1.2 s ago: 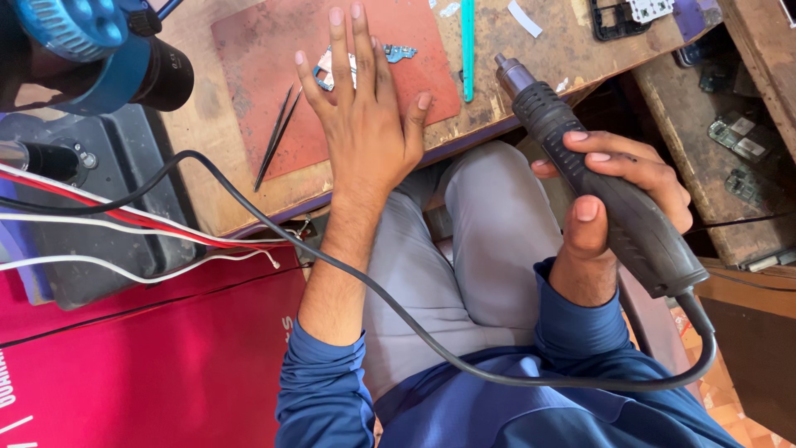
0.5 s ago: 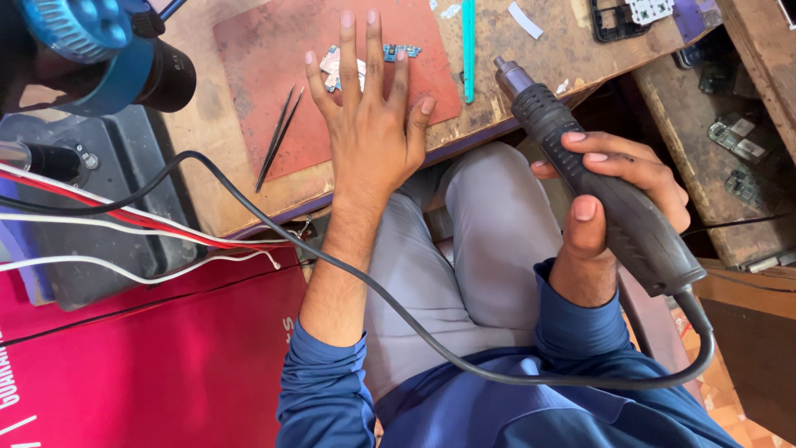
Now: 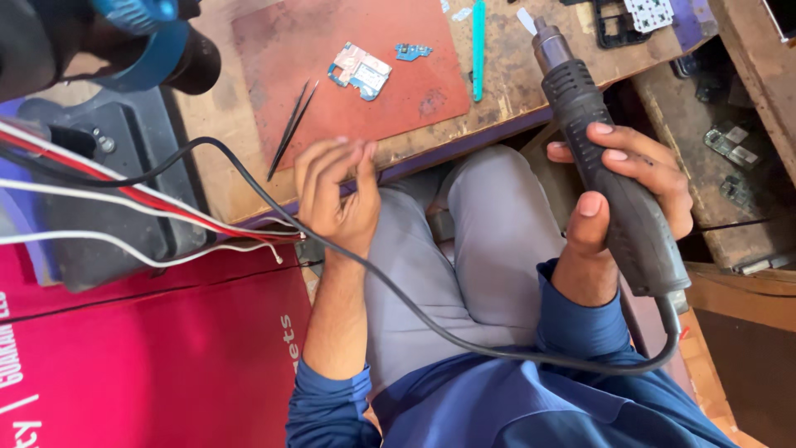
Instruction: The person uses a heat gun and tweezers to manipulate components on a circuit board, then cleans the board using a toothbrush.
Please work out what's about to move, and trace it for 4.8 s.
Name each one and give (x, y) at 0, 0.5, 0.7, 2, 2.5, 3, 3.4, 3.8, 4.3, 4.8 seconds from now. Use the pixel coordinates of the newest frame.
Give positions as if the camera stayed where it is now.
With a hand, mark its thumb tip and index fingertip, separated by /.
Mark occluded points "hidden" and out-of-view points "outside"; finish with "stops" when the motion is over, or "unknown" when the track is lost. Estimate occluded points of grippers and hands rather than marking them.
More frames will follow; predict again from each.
black heat gun: (609, 168) (585, 201) (574, 224) hidden hidden hidden hidden hidden hidden hidden
black tweezers: (292, 127) (292, 127) (292, 127) (292, 127) (292, 127) (292, 127) (295, 111) (310, 144) (241, 129) (241, 129)
red work mat: (348, 72) (348, 72) (348, 72) (348, 72) (348, 72) (348, 72) (339, 57) (346, 76) stops
left hand: (368, 144)/(357, 154) (222, 251)/(241, 270) (254, 383)/(251, 352) unknown
right hand: (588, 200)/(621, 156) (553, 248)/(600, 193) (472, 271)/(525, 278) (555, 252)/(725, 205) (552, 211)/(649, 134) (461, 86)/(461, 56) (405, 59)/(404, 31) (439, 69)/(436, 49) (471, 44)/(469, 22) (488, 58)/(489, 33)

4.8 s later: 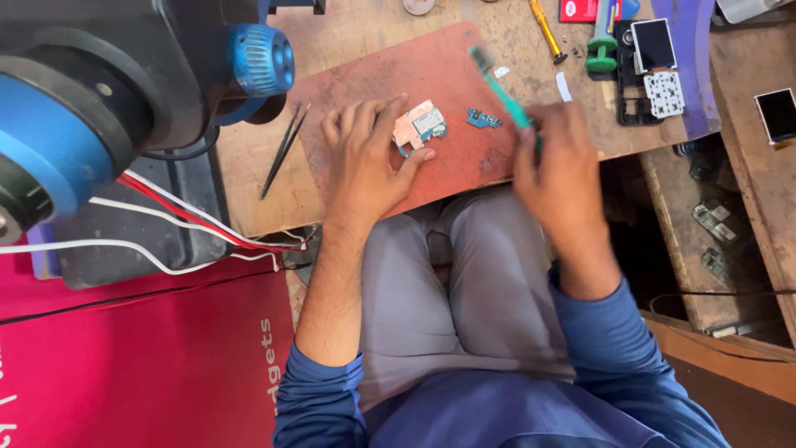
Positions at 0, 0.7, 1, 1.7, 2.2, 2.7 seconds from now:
teal toothbrush: (512, 107) (468, 163) (495, 148) (509, 147) (543, 84) (528, 92)
left hand: (432, 157)/(401, 99) (413, 161)/(397, 125) (413, 163)/(397, 126) (418, 156)/(390, 93) (430, 228)/(391, 140) (386, 249)/(354, 218)
right hand: (530, 133)/(535, 113) (491, 180)/(489, 166) (505, 176)/(503, 160) (522, 168)/(524, 154) (563, 130)/(556, 88) (578, 228)/(591, 201)

